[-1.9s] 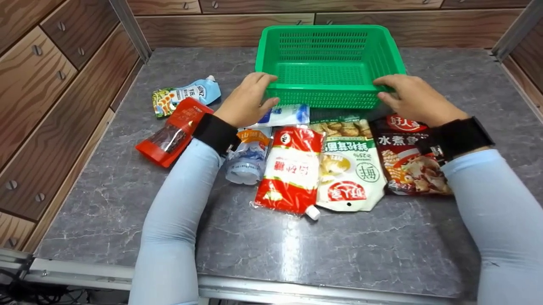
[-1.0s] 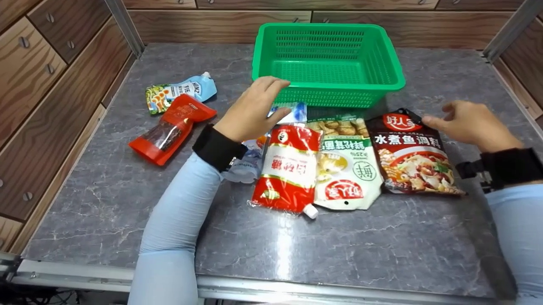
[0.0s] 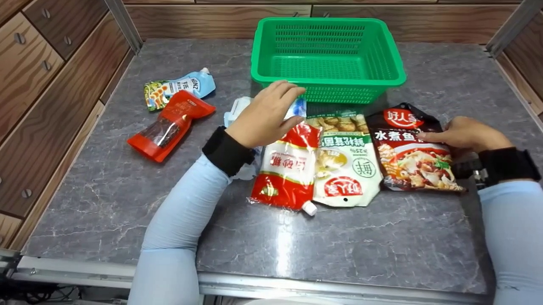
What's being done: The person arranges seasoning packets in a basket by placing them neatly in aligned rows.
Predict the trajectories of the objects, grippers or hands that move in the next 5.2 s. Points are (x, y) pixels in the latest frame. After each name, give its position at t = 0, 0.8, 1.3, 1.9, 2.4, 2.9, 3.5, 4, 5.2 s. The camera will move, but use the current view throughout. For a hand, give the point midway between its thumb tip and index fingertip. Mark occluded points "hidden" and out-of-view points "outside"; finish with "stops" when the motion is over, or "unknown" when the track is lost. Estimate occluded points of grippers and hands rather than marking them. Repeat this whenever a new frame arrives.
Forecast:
black and red fish seasoning packet: (411, 149) (416, 141) (423, 131) (431, 99) (384, 74) (333, 66) (324, 75) (332, 79) (347, 86)
right hand: (435, 145) (438, 121) (450, 104) (472, 78) (428, 59) (380, 50) (368, 66) (382, 63) (395, 58)

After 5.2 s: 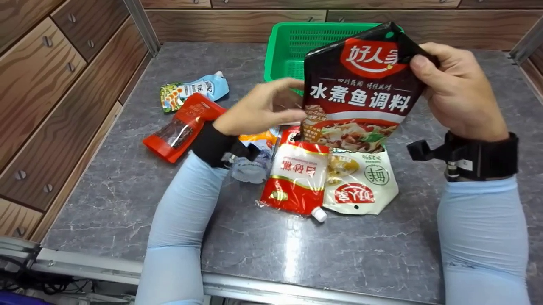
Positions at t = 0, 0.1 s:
left hand: (313, 105) (300, 88)

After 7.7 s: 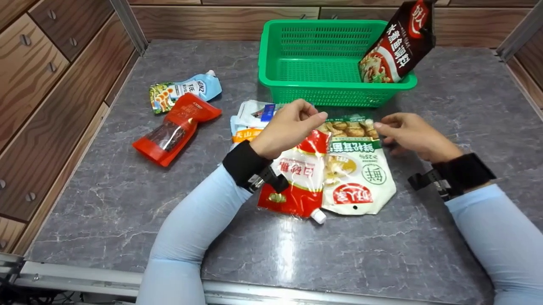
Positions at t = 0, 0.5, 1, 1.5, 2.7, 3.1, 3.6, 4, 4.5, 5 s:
green and white mushroom soup packet: (355, 164) (355, 164) (355, 161) (355, 160) (381, 143) (390, 137) (375, 133) (367, 134) (354, 140) (350, 134)

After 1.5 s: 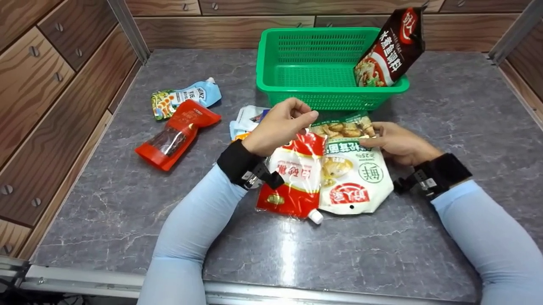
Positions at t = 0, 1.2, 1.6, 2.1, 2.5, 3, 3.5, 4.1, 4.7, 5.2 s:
green and white mushroom soup packet: (351, 162) (376, 145) (383, 139) (369, 135) (361, 136) (348, 141) (344, 136) (329, 98) (331, 86) (357, 85)
left hand: (320, 121) (317, 118) (317, 118) (312, 116) (321, 115) (324, 111) (321, 105) (295, 81) (288, 76) (300, 97)
right hand: (362, 142) (395, 116) (407, 109) (399, 106) (395, 109) (385, 115) (383, 117) (382, 119) (378, 120) (413, 98)

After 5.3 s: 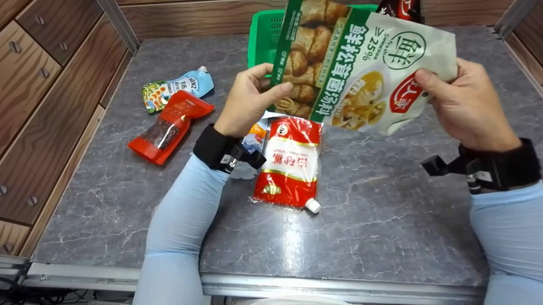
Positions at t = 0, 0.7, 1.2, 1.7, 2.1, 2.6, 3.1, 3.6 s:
green and white mushroom soup packet: (358, 66) (350, 102) (347, 99) (340, 62) (350, 62) (361, 64) (373, 63) (388, 57)
left hand: (297, 86) (314, 98) (310, 90) (288, 65) (295, 67) (298, 78) (293, 84) (269, 75)
right hand: (418, 74) (408, 88) (405, 91) (399, 91) (382, 93) (398, 80) (411, 75) (426, 68)

